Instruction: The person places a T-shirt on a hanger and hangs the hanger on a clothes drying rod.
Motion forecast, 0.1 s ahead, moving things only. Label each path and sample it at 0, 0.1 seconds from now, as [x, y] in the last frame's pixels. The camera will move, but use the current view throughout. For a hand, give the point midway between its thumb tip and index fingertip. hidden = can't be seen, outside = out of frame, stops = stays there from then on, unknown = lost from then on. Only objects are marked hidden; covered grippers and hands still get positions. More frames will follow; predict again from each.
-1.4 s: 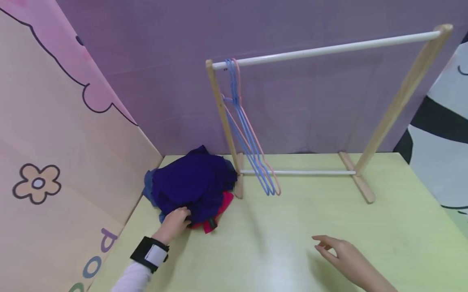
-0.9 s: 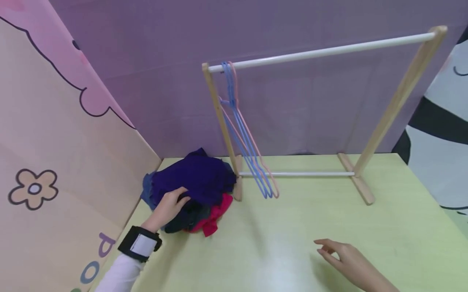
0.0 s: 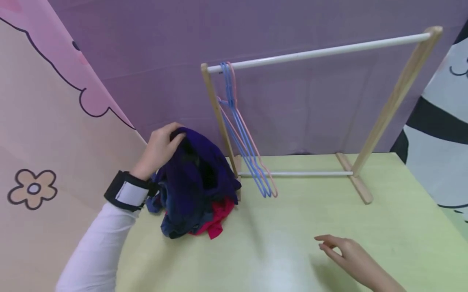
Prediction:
left hand: [186, 131] [180, 119]

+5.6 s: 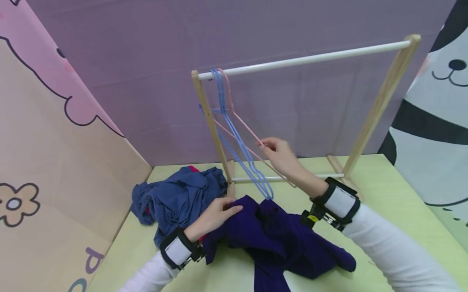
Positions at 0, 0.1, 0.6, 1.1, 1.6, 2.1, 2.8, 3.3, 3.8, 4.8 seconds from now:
pink hanger: [247, 135] [249, 133] [274, 120] [315, 163] [337, 198] [340, 205] [321, 214] [289, 219] [260, 221] [247, 219]
left hand: [243, 208] [243, 208] [242, 204] [240, 205] [238, 204] [235, 206] [241, 218] [248, 222] [253, 222] [239, 216]
right hand: [260, 146] [263, 143] [300, 140] [348, 183] [381, 211] [388, 215] [369, 220] [338, 225] [304, 231] [307, 219]

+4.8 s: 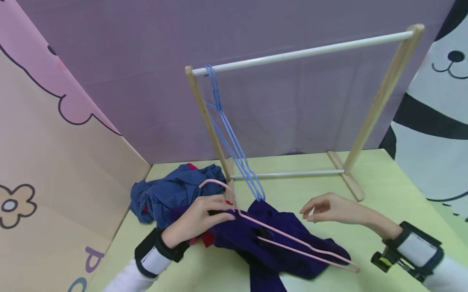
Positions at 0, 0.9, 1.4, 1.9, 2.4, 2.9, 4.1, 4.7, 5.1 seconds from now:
dark purple T-shirt: [271, 242] [266, 240] [265, 235] [267, 238] [268, 242] [269, 247] [277, 253] [297, 255] [316, 249]
pink hanger: [243, 219] [233, 203] [228, 198] [226, 205] [237, 215] [248, 218] [270, 221] [297, 222] [320, 204]
left hand: [235, 215] [227, 200] [220, 199] [218, 205] [232, 213] [243, 216] [253, 223] [252, 224] [242, 219]
right hand: [305, 217] [290, 229] [314, 222] [323, 227] [310, 230] [293, 231] [311, 236] [354, 242] [373, 230]

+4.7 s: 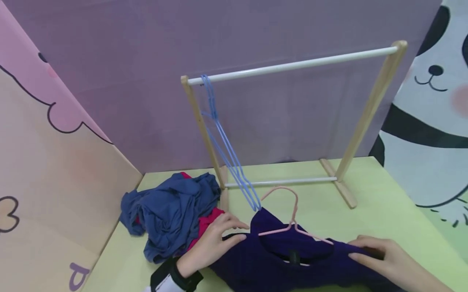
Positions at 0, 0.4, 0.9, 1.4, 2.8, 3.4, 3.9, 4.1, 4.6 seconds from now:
dark purple T-shirt: [294, 264] [312, 256] [353, 225] [362, 174] [352, 172] [345, 167] stops
pink hanger: [293, 230] [315, 211] [349, 154] [360, 100] [346, 102] stops
left hand: [249, 232] [238, 228] [232, 230] [229, 231] [226, 232] [192, 210] [180, 226] [185, 231] [181, 231]
right hand: [349, 248] [367, 236] [405, 187] [419, 136] [386, 133] [370, 146] [332, 198] [328, 206] [327, 220]

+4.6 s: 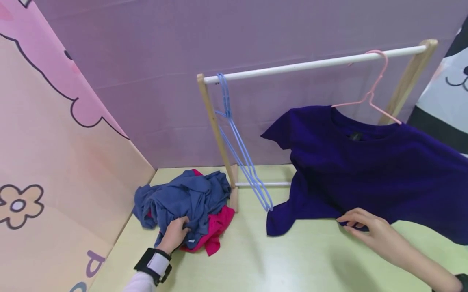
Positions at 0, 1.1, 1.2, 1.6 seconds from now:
slate blue T-shirt: [182, 205] [179, 185] [177, 181] [169, 158]
left hand: [191, 227] [176, 151] [172, 143] [152, 109]
right hand: [342, 225] [350, 231] stops

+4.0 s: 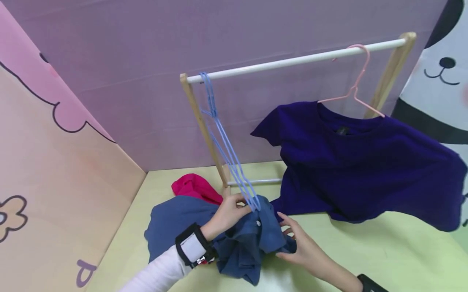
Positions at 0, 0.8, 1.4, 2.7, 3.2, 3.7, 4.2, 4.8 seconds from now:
blue hanger: [226, 148] [226, 148] [226, 148] [226, 148] [226, 148] [219, 149] [227, 146] [233, 138]
left hand: [255, 205] [249, 229] [234, 228] [232, 209] [233, 209] [234, 211] [234, 215] [232, 217]
right hand: [278, 233] [286, 219] [308, 210] [299, 206] [264, 187] [243, 174] [249, 161] [260, 146]

